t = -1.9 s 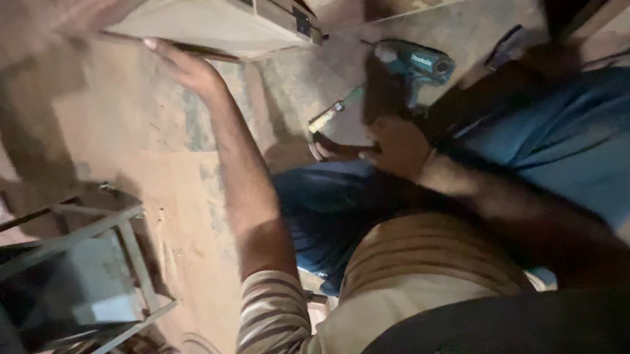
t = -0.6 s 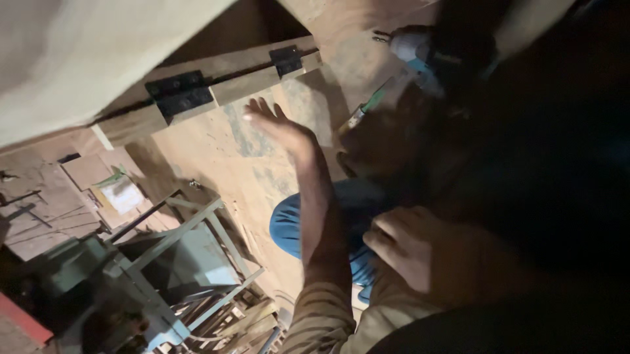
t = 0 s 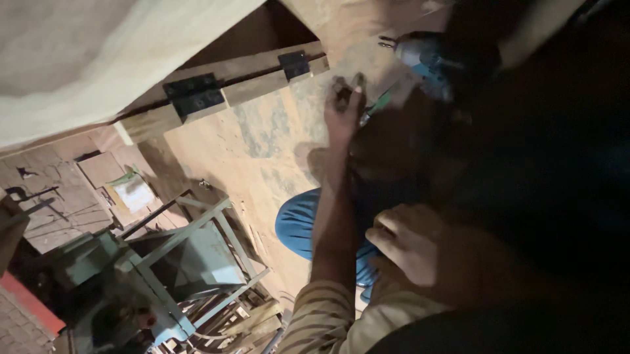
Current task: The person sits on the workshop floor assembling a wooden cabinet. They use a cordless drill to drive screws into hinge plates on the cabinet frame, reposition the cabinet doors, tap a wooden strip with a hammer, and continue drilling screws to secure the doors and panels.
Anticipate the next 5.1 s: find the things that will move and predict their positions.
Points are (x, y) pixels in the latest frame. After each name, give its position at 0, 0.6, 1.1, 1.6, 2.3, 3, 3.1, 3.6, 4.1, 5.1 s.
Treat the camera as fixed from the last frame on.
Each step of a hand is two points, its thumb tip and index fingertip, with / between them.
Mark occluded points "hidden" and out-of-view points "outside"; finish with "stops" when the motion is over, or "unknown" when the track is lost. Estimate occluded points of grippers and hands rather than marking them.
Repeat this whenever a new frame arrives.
blue Makita cordless drill: (441, 59) (441, 59) (441, 59) (441, 59) (453, 49) (396, 89) (378, 93) (374, 103) (371, 113) (385, 73)
small dark screw: hidden hidden outside hidden hidden hidden hidden (310, 85) (303, 84) (321, 41)
left hand: (356, 86)/(346, 82) (371, 86)/(356, 78) outside outside (339, 95)/(340, 86) (318, 85)/(319, 75) (309, 88)/(310, 79) (304, 90)/(308, 82) (300, 91)/(303, 84) (320, 47)/(324, 28)
right hand: (380, 259)/(370, 235) (373, 250)/(371, 226) (376, 215)/(376, 189) (382, 199)/(386, 178) (437, 84)/(458, 66) (395, 104)/(399, 98) (382, 124)/(388, 113) (379, 137)/(386, 112) (373, 139)/(379, 118) (379, 106)/(380, 111)

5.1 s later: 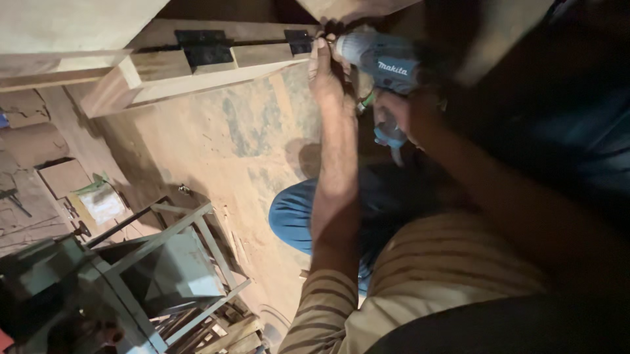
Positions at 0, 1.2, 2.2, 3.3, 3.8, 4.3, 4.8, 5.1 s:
blue Makita cordless drill: (386, 63) (372, 81) (382, 78) (383, 82) (382, 77) (379, 71) (386, 69) (387, 65)
left hand: (320, 41)/(324, 24) (317, 53)/(324, 30) (329, 53)/(331, 29) (338, 49)/(337, 27) (338, 48)/(342, 32) (333, 41)/(348, 32) (337, 40)/(349, 32) (339, 41)/(343, 25)
right hand: (377, 99)/(378, 104) (357, 103)/(370, 76) (367, 100)/(374, 78) (363, 98)/(369, 76) (366, 99)/(368, 74) (366, 90)/(378, 66) (376, 113)/(373, 99) (384, 110)/(380, 105)

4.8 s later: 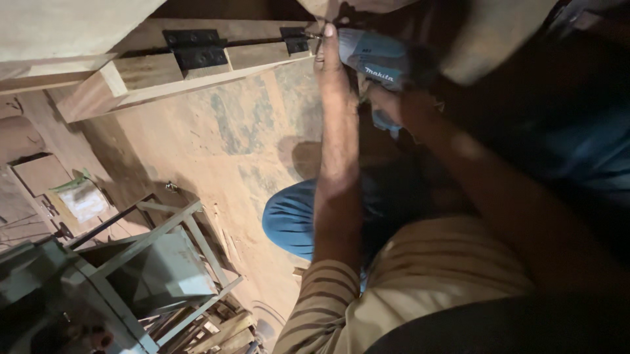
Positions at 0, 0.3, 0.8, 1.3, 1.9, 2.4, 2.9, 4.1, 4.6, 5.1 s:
blue Makita cordless drill: (380, 61) (382, 57) (383, 51) (383, 46) (380, 34) (434, 41) (483, 39) (454, 72) stops
wooden cabinet door with black hinges: (195, 77) (195, 77) (195, 77) (195, 77) (195, 77) (195, 77) (199, 89) outside outside outside
left hand: (330, 31)/(343, 22) (333, 32)/(336, 14) (329, 25)/(334, 9) (327, 23)/(333, 8) (321, 9)/outside (218, 98)/(219, 95) (213, 98)/(211, 93) (431, 203)/(417, 166) (367, 88)/(356, 82) unknown
right hand: (369, 106)/(366, 91) (378, 103)/(374, 99) (377, 92)/(374, 87) (372, 87)/(371, 80) (368, 70)/(366, 63) (409, 53)/(405, 55) (437, 75)/(437, 71) outside outside outside

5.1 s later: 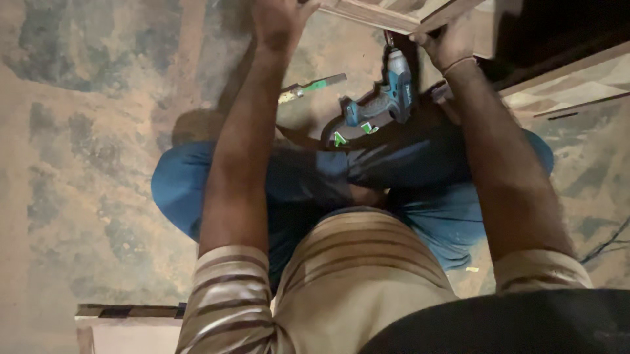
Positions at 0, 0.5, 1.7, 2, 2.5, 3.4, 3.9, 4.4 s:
wooden cabinet door with black hinges: (394, 12) (387, 9) outside outside outside outside outside outside
right hand: (403, 33)/(415, 15) (404, 31)/(415, 14) (401, 29)/(418, 12) (402, 26)/(418, 13) (398, 29)/(415, 7) (408, 23)/outside (409, 23)/outside (409, 22)/(423, 1)

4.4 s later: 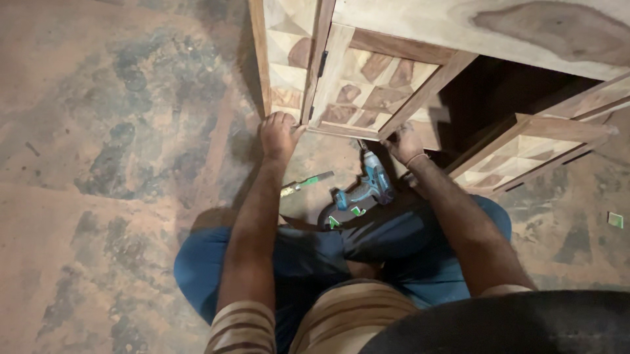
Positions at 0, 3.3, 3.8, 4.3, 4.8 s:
wooden cabinet door with black hinges: (374, 85) (262, 79) stops
left hand: (310, 124)/(297, 117) (302, 164)/(300, 161) (320, 181)/(320, 179) (310, 181)/(314, 174) (318, 165)/(321, 160)
right hand: (376, 139)/(383, 126) (344, 152)/(339, 151) (328, 184)/(329, 180) (350, 209)/(344, 210) (365, 168)/(353, 170)

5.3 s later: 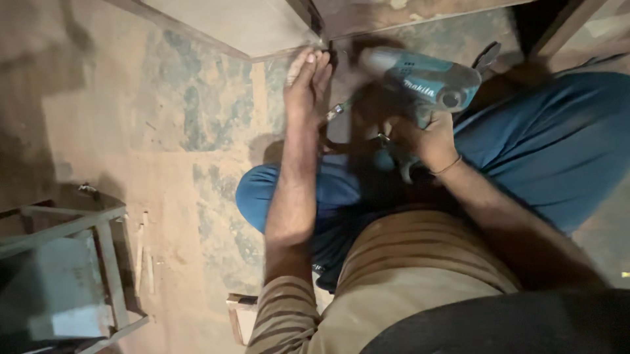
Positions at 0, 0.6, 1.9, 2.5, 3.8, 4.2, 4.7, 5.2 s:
blue Makita cordless drill: (423, 83) (458, 5) outside (398, 7) (402, 5) (393, 20) (399, 3) (397, 11)
small dark screw: hidden (311, 57) (308, 34) (309, 34) (302, 30) (298, 37) (303, 35) (304, 36)
left hand: (312, 57)/(312, 46) (305, 61)/(307, 55) (309, 38)/(307, 27) (309, 38)/(307, 28) (342, 30)/(345, 28) (332, 32)/(337, 27) (298, 36)/(305, 22) (299, 39)/(306, 27)
right hand: (394, 121)/(395, 114) (382, 110)/(380, 104) (361, 95)/(361, 96) (358, 104)/(359, 104) (353, 93)/(353, 84) (355, 105)/(351, 96) (359, 101)/(359, 97) (357, 100)/(355, 96)

